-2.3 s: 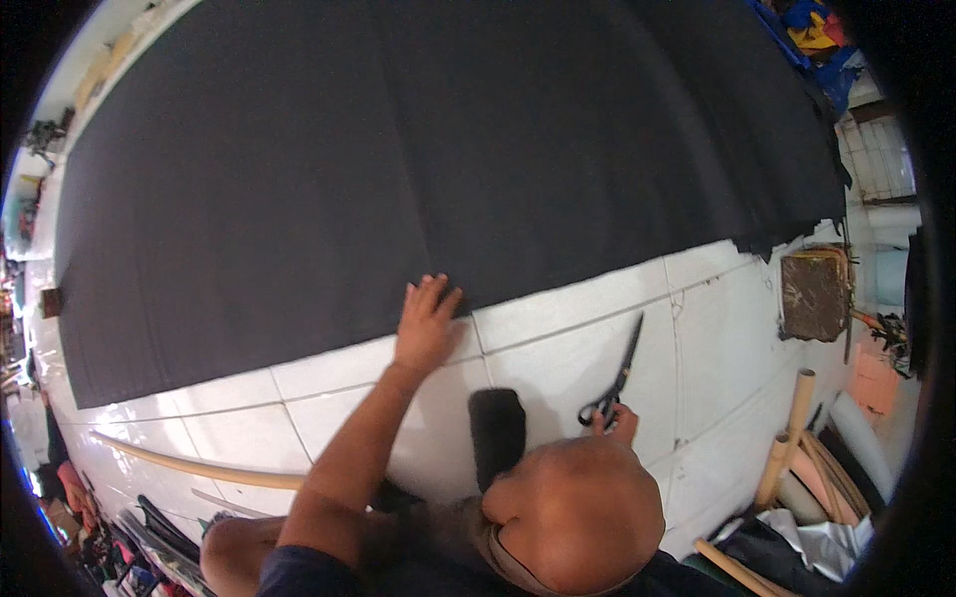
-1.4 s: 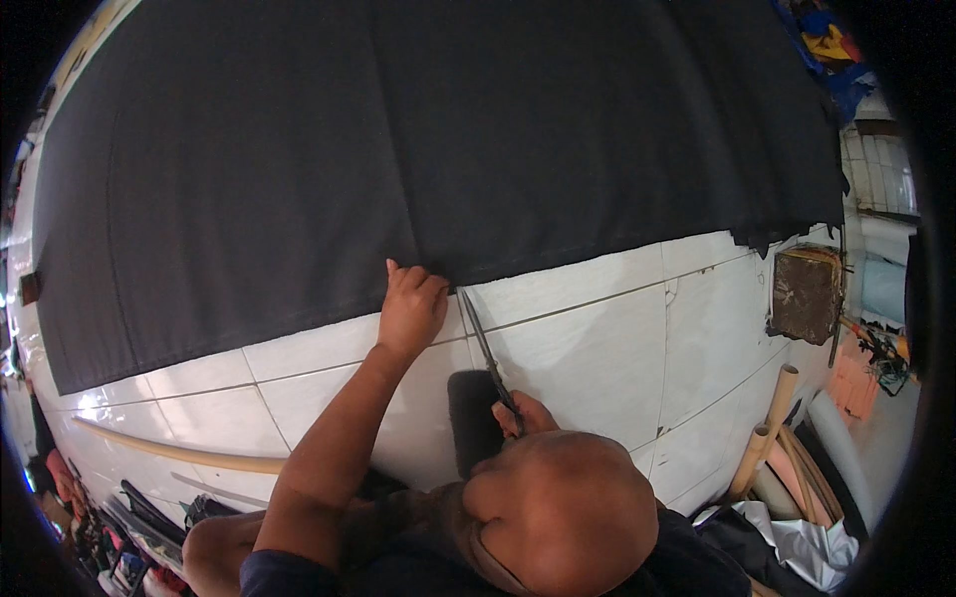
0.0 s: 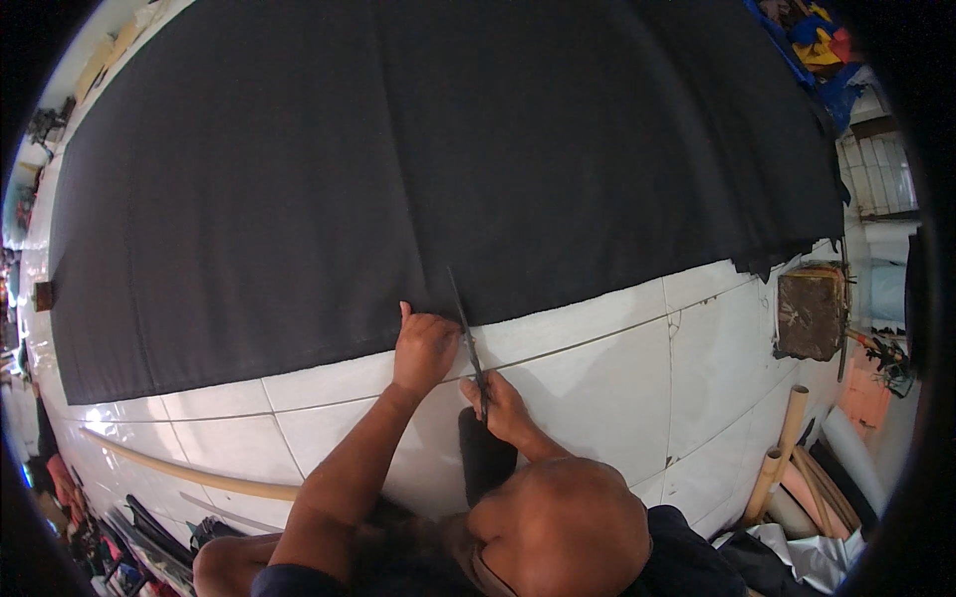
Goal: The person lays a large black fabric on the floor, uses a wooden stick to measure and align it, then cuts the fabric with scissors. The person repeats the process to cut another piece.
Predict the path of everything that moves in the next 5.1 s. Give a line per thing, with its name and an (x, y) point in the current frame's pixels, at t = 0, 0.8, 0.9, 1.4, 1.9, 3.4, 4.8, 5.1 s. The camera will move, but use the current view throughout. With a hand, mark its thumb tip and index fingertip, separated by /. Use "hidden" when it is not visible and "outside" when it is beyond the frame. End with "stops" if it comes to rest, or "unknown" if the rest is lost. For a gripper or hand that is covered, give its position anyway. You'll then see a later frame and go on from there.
black scissors: (472, 351) (464, 317) (464, 318) (452, 273) (450, 251) (420, 126) (395, 57) (403, 60)
left hand: (452, 334)/(454, 330) (448, 347)/(448, 324) (448, 352)/(445, 323) (448, 374)/(442, 325) (447, 376)/(444, 325) (462, 376)/(464, 333) (407, 138)/(379, 106) (421, 145)/(394, 112)
right hand: (464, 385)/(475, 396) (453, 351)/(470, 367) (454, 351)/(470, 366) (441, 306)/(457, 325) (437, 276)/(451, 305) (405, 141)/(426, 172) (379, 68)/(393, 91) (391, 70)/(405, 97)

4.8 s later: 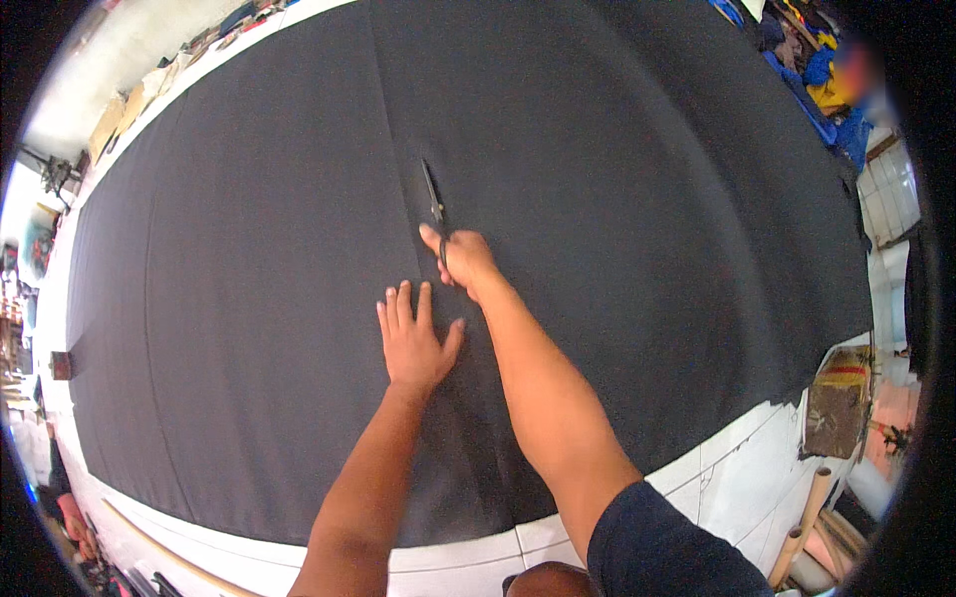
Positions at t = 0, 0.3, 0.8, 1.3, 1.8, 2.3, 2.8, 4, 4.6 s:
black scissors: (438, 213) (441, 191) (425, 144) (411, 86) (410, 60) (404, 44) (398, 14) outside outside
left hand: (457, 326)/(423, 285) (472, 331)/(440, 287) (479, 356)/(450, 315) (480, 364)/(451, 327) (465, 326)/(435, 298) (393, 110)/(368, 96) (396, 120)/(371, 105) (402, 143)/(375, 127) (403, 141)/(377, 127)
right hand: (419, 229)/(437, 259) (434, 232)/(451, 266) (425, 217)/(447, 246) (409, 147)/(428, 174) (400, 100)/(415, 123) (404, 98)/(419, 124) (398, 59)/(412, 77) (389, 22)/(402, 38) (382, 4)/(394, 15)

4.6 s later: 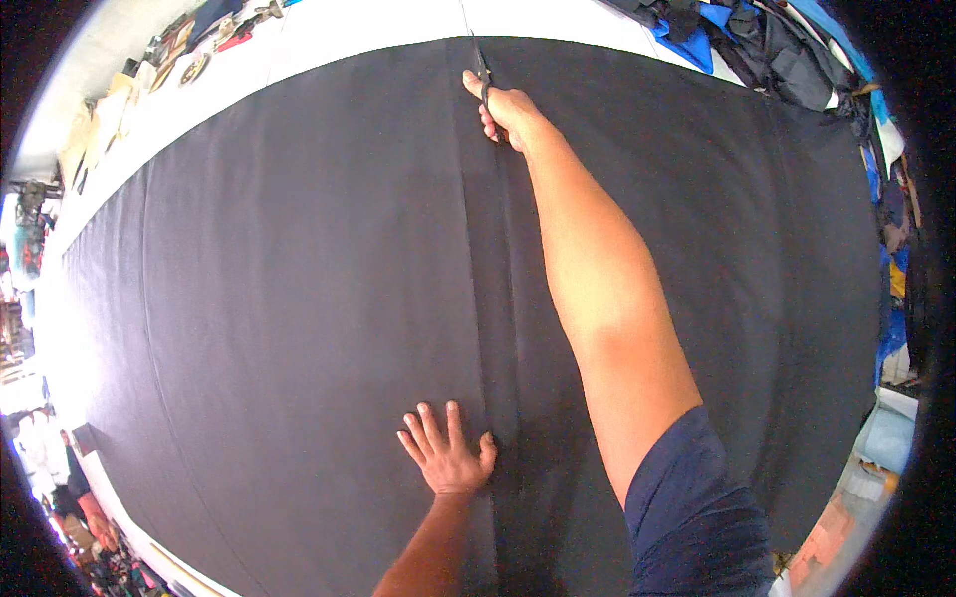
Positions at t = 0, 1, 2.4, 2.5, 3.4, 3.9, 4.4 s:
black scissors: (484, 78) (630, 542) outside outside outside stops
large black fabric: (710, 313) (710, 313) (710, 313) (710, 313) (780, 538) hidden hidden
left hand: (484, 435)/(450, 405) (480, 413)/(447, 383) outside outside outside unknown
right hand: (461, 78)/(482, 110) (598, 540)/(633, 538) outside outside outside unknown

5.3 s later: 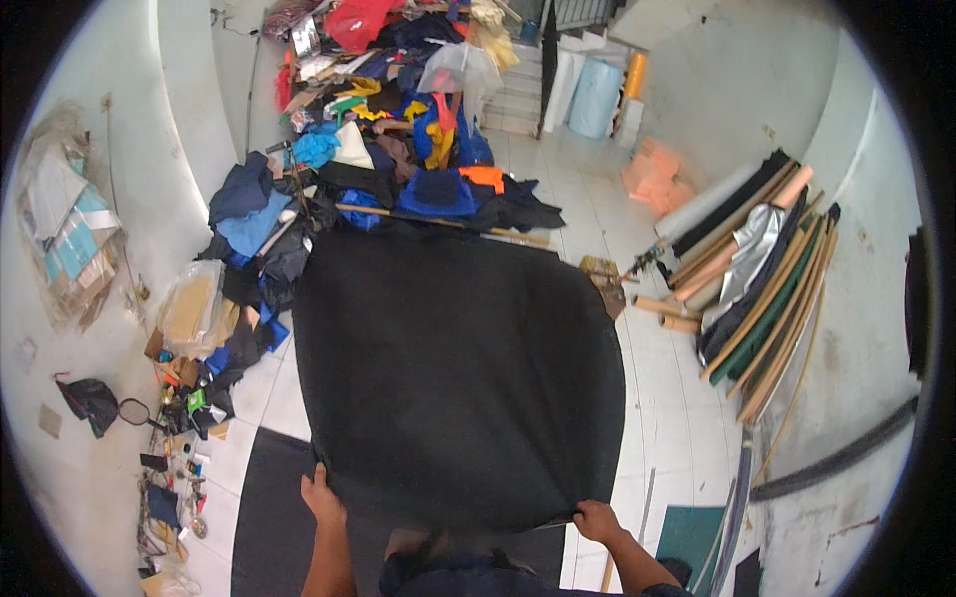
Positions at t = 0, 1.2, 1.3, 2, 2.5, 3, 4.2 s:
large black fabric: (456, 373) outside outside outside outside hidden hidden
left hand: (318, 465)/(320, 462) outside outside unknown
right hand: (576, 517)/(578, 513) outside outside outside unknown

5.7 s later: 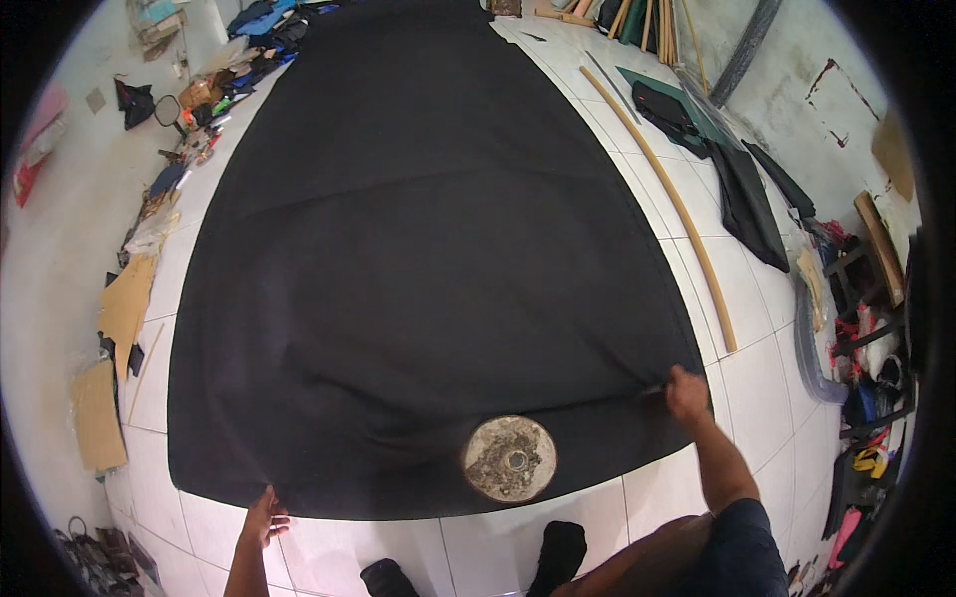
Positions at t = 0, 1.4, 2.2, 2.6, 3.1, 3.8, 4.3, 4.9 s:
large black fabric: (433, 216) (384, 230) (467, 165) (444, 253) (437, 251) (408, 266) (436, 263) (404, 264)
left hand: (267, 485)/(278, 502) (257, 479)/(248, 477) (68, 282)/(77, 273) (203, 431)/(204, 424) (253, 467)/(252, 466) (245, 469)/(240, 468) (286, 471)/(276, 471) (230, 462)/(212, 463)
right hand: (672, 388)/(673, 379) (684, 380)/(689, 377) (750, 156)/(741, 141) (703, 375)/(695, 350) (675, 413)/(668, 398) (696, 347)/(697, 328) (717, 402)/(716, 390) (634, 432)/(634, 395)

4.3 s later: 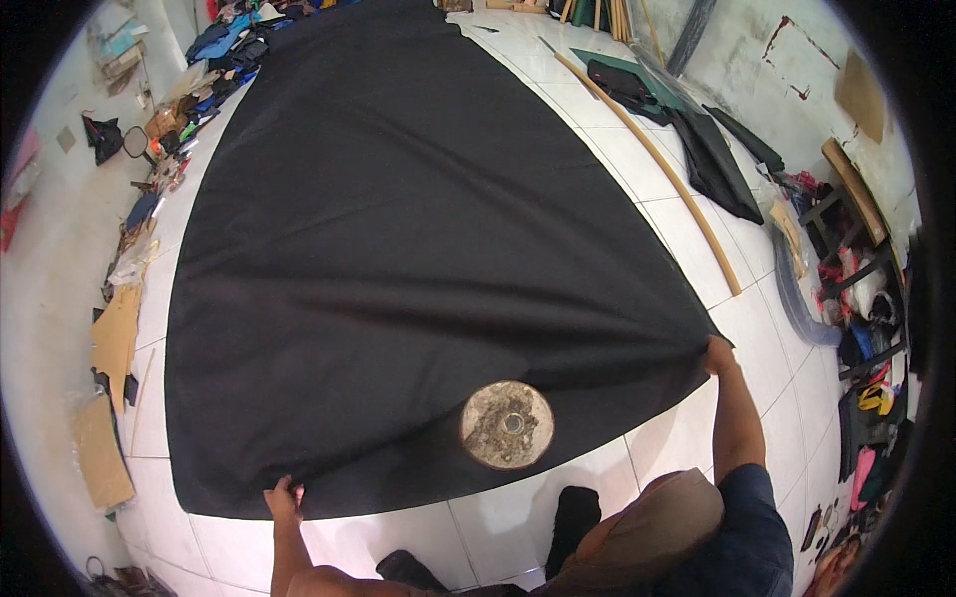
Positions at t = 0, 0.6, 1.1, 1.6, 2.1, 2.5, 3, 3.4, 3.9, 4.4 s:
large black fabric: (411, 246) (381, 254) (345, 266) (425, 302) (423, 277) (452, 275) (466, 233) (456, 274) (460, 275) (456, 281)
round rusty red can: (506, 424) (506, 424) (501, 425) (507, 533) stops
left hand: (291, 476)/(282, 477) (235, 474)/(217, 478) (277, 468)/(282, 474) (290, 478)/(294, 481) (282, 479)/(292, 485) (262, 471)/(265, 473) (141, 410)/(150, 402) (257, 484)/(255, 484) (271, 507)/(262, 488) (269, 515)/(258, 495)
right hand: (711, 351)/(708, 340) (629, 386)/(624, 350) (514, 432)/(520, 410) (511, 550)/(510, 530) (596, 379)/(606, 390) (662, 365)/(663, 377) (746, 244)/(738, 249) (680, 370)/(677, 384) (680, 381)/(679, 399) (688, 378)/(698, 385)

